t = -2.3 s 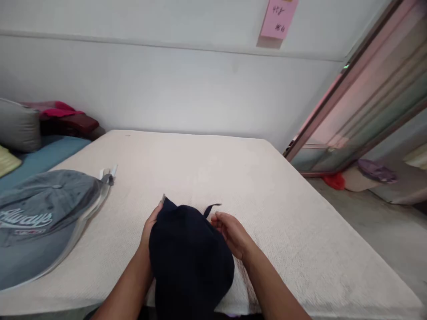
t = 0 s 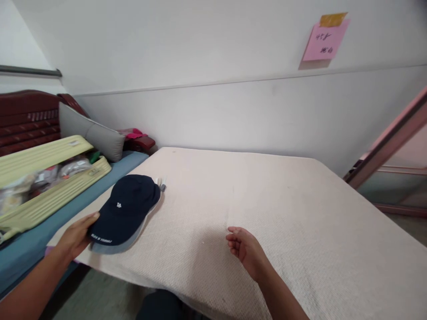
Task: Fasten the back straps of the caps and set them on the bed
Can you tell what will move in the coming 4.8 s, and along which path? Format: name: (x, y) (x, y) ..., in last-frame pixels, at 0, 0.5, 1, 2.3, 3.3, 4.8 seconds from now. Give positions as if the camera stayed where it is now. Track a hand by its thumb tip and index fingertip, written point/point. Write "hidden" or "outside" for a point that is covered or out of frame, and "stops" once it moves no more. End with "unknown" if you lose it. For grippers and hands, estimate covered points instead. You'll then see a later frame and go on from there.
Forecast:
right hand: (233, 230)/(231, 229) (234, 241)/(233, 237) (239, 250)/(237, 247) (335, 226)/(285, 238) (247, 238)/(251, 247) (227, 248)/(231, 256)

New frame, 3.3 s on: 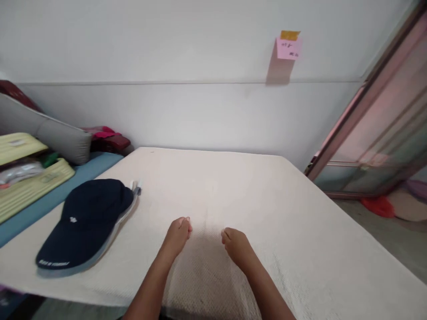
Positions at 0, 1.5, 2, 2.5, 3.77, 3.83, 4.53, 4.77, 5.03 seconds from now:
navy baseball cap: (87, 220) hidden (91, 218) hidden (225, 262) (223, 264) (217, 280) (219, 276) (223, 275)
right hand: (224, 235)/(228, 244) (205, 248)/(209, 255) (205, 248)/(207, 256) (205, 247)/(206, 256) (266, 244)/(247, 236) (266, 243)/(249, 232) (244, 237)/(241, 237) (252, 225)/(250, 221) (257, 216)/(249, 218)

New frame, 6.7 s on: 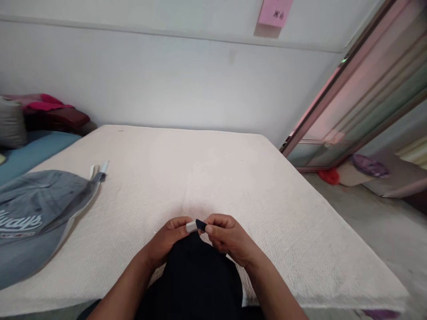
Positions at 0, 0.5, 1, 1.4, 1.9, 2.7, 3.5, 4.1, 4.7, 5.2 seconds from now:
navy baseball cap: (199, 280) (199, 287) (199, 290) (199, 295) stops
left hand: (192, 225)/(196, 227) (197, 235)/(196, 241) (197, 237)/(197, 242) (199, 243)/(200, 248) (198, 242)/(198, 245) (196, 239)/(196, 240) (196, 238)/(195, 240) (199, 245)/(196, 251) (196, 242)/(192, 243) (198, 239)/(196, 243)
right hand: (206, 225)/(206, 231) (208, 242)/(209, 247) (208, 239)/(207, 243) (210, 244)/(207, 245) (210, 238)/(208, 244) (209, 234)/(210, 241) (206, 234)/(209, 243) (206, 247)/(208, 249) (201, 246)/(199, 239) (200, 246)/(200, 241)

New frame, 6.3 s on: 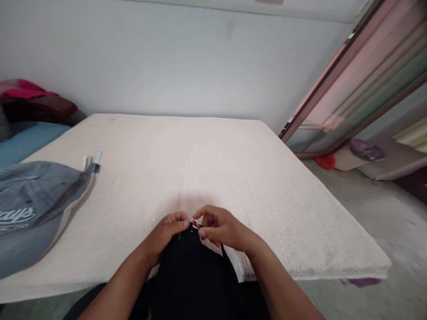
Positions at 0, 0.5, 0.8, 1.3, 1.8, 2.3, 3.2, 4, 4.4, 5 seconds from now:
navy baseball cap: (195, 276) (198, 276) (198, 280) (198, 282) (200, 282) (200, 282) (197, 281) (198, 287) (201, 287) (197, 286)
left hand: (191, 221)/(187, 227) (185, 220)/(182, 223) (191, 226)/(187, 230) (191, 231)/(185, 235) (190, 233)/(189, 226) (182, 227)/(193, 227) (190, 237)/(185, 233) (189, 243)/(182, 239) (187, 238)/(191, 229) (194, 232)/(192, 227)
right hand: (200, 232)/(196, 223) (204, 228)/(206, 232) (193, 235)/(195, 227) (196, 236)/(197, 230) (200, 234)/(197, 225) (206, 231)/(201, 222) (204, 229)/(201, 221) (190, 243)/(192, 234) (195, 241)/(195, 233) (201, 245)/(192, 229)

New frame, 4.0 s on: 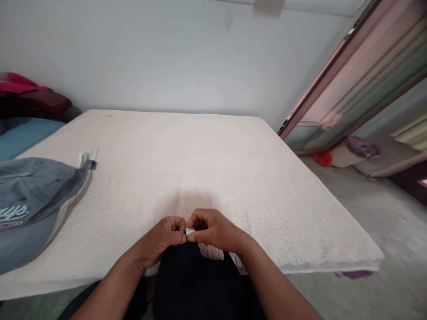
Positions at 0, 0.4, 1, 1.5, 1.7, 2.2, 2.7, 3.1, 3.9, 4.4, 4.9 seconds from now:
navy baseball cap: (195, 282) (198, 282) (194, 281) (204, 267) (196, 255) (209, 232) (165, 185) (173, 185) (272, 149) (269, 150) (269, 150)
left hand: (187, 239)/(180, 235) (185, 234)/(189, 225) (192, 228)/(190, 223) (188, 220)/(195, 228) (174, 201)/(183, 209) (177, 204)/(186, 207) (149, 187)/(151, 174) (157, 189)/(160, 176) (179, 196)/(182, 195) (139, 198)/(136, 198) (37, 254)/(23, 256)
right hand: (188, 239)/(190, 230) (193, 237)/(193, 229) (198, 241)/(190, 225) (214, 208)/(215, 208) (217, 199)/(212, 204) (232, 180)/(228, 180) (217, 199)/(207, 212) (215, 200)/(212, 203) (293, 165)/(289, 165) (254, 188)/(257, 186) (198, 195)/(200, 191)

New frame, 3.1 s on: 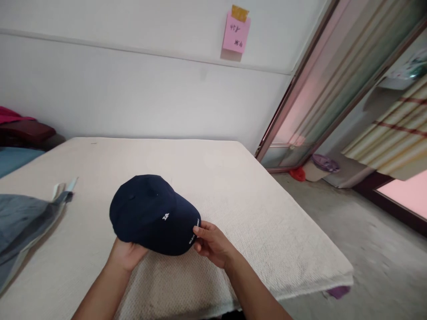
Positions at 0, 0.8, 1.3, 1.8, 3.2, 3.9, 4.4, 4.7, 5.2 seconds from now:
navy baseball cap: (153, 214) (248, 171) (243, 173) stops
gray "Always" baseball cap: (20, 229) (20, 229) (20, 229) (20, 229) hidden (157, 253) (134, 289) (160, 295) (168, 282)
left hand: (137, 219)/(141, 205) (160, 224)/(163, 223) (117, 231)/(113, 231) outside outside (137, 305)/(145, 293) (122, 242)/(127, 238) (138, 271)/(148, 253) (158, 232)/(165, 230)
right hand: (193, 227)/(192, 230) (267, 185)/(263, 185) (233, 210)/(236, 208) (179, 222)/(182, 218) (173, 225)/(174, 221) (181, 215)/(175, 212) (171, 308)/(149, 283) (189, 231)/(182, 228) (190, 215)/(185, 222)

